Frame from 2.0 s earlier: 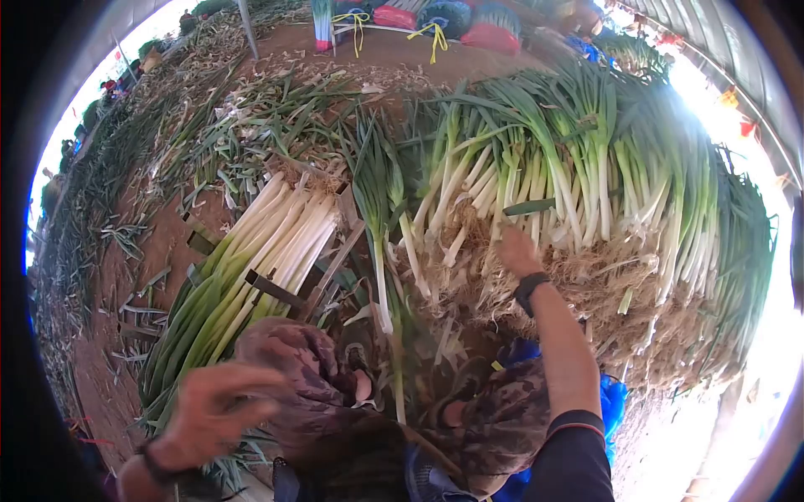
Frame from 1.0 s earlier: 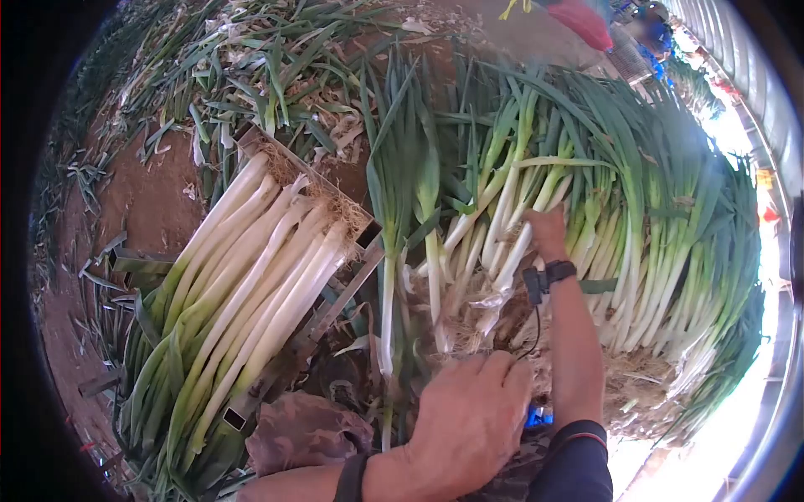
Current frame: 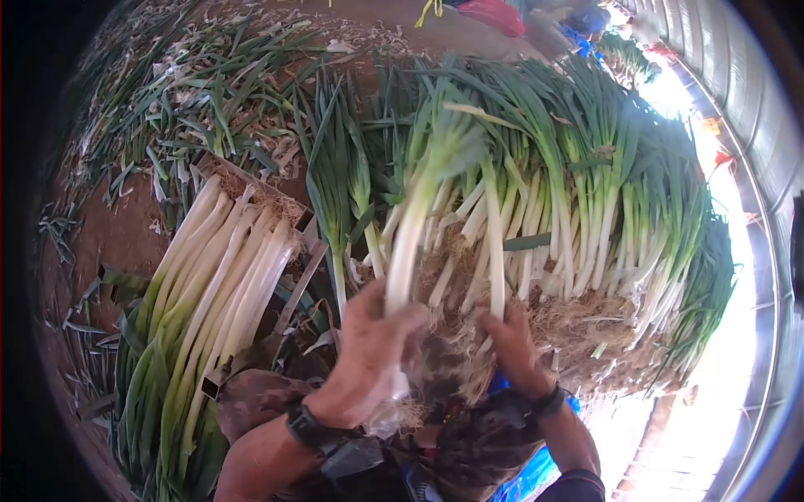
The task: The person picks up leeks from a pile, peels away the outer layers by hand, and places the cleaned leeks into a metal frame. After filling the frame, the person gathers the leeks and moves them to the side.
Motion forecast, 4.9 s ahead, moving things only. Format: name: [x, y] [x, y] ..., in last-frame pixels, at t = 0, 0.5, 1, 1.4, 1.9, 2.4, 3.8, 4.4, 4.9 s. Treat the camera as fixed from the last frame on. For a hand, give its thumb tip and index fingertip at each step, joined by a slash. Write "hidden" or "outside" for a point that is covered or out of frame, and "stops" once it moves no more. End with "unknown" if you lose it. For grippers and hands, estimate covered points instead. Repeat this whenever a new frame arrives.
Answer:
bunch of leeks: [418, 207] [367, 194] [394, 202] [389, 189] [382, 208] [386, 212] [431, 316] [436, 329] [434, 331]
left hand: [426, 307]/[419, 286] [385, 267]/[380, 251] [418, 281]/[407, 238] [413, 279]/[379, 221] [408, 266]/[391, 223] [401, 283]/[382, 233] [466, 421]/[453, 432] [480, 440]/[471, 415] [478, 436]/[465, 412]
right hand: [481, 314]/[480, 305] [398, 418]/[419, 387] [412, 320]/[412, 304] [423, 219]/[435, 185] [472, 213]/[471, 204] [421, 249]/[436, 223] [419, 438]/[420, 412] [570, 295]/[599, 272] [585, 277]/[600, 271]

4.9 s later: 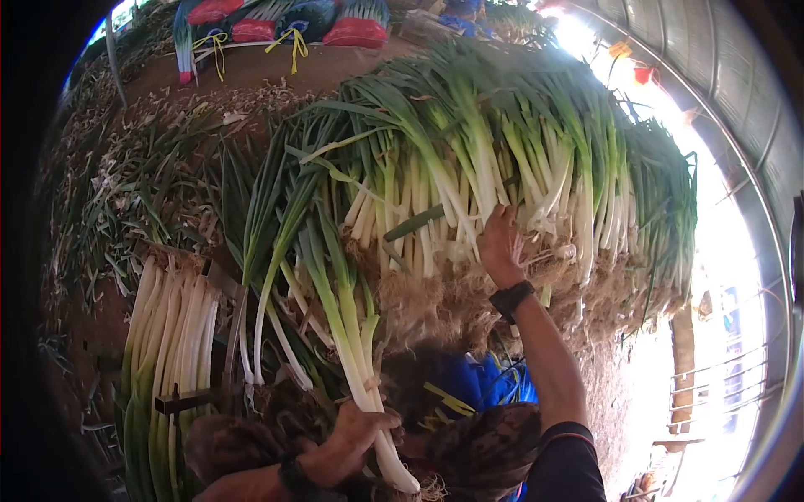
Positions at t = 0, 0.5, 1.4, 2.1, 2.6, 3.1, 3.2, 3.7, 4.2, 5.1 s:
bunch of leeks: [348, 333] [340, 335] [345, 332] [342, 339] [352, 338] [350, 350] [331, 379] [320, 497] outside [368, 485]
left hand: [395, 420]/[383, 399] [387, 400]/[380, 398] [394, 411]/[386, 409] [376, 446]/[379, 413] [378, 413]/[382, 404] [363, 423]/[371, 415] [334, 461]/[341, 441] outside unknown
right hand: [484, 229]/[498, 216] [417, 352]/[422, 335] [493, 247]/[500, 244] [391, 431]/[398, 404] [380, 464]/[368, 428] [432, 468]/[413, 439] [426, 468]/[412, 435] outside outside outside/[572, 474]

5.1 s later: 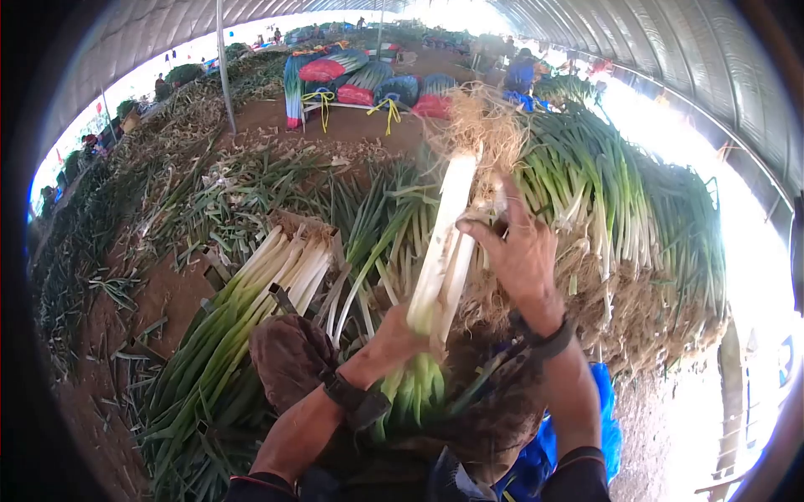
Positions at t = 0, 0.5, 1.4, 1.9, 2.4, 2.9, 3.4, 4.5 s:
bunch of leeks: [433, 301] [419, 312] [411, 304] [442, 300] [476, 257] [490, 256] [424, 252] [316, 224]
left hand: [441, 344]/[446, 318] [432, 343]/[432, 313] [421, 339]/[420, 313] [438, 345]/[449, 312] [477, 290]/[476, 202] [453, 319]/[403, 240] [460, 262]/[413, 216] [324, 159]/[310, 146]
right hand: [471, 219]/[506, 175] [633, 132]/[628, 115] [491, 306]/[503, 264] [468, 240]/[452, 234] [499, 172]/[485, 154] [538, 115]/[542, 91] [456, 187]/[464, 148] [374, 311]/[379, 296]

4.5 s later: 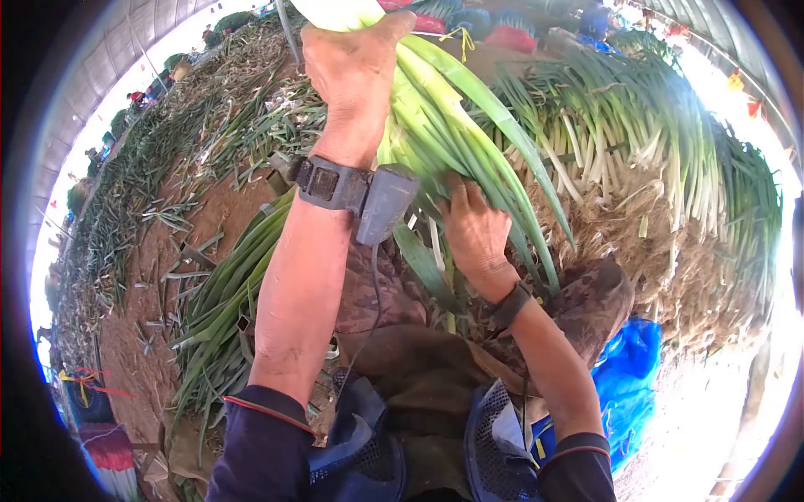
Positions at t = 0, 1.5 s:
bunch of leeks: [402, 82] [101, 114]

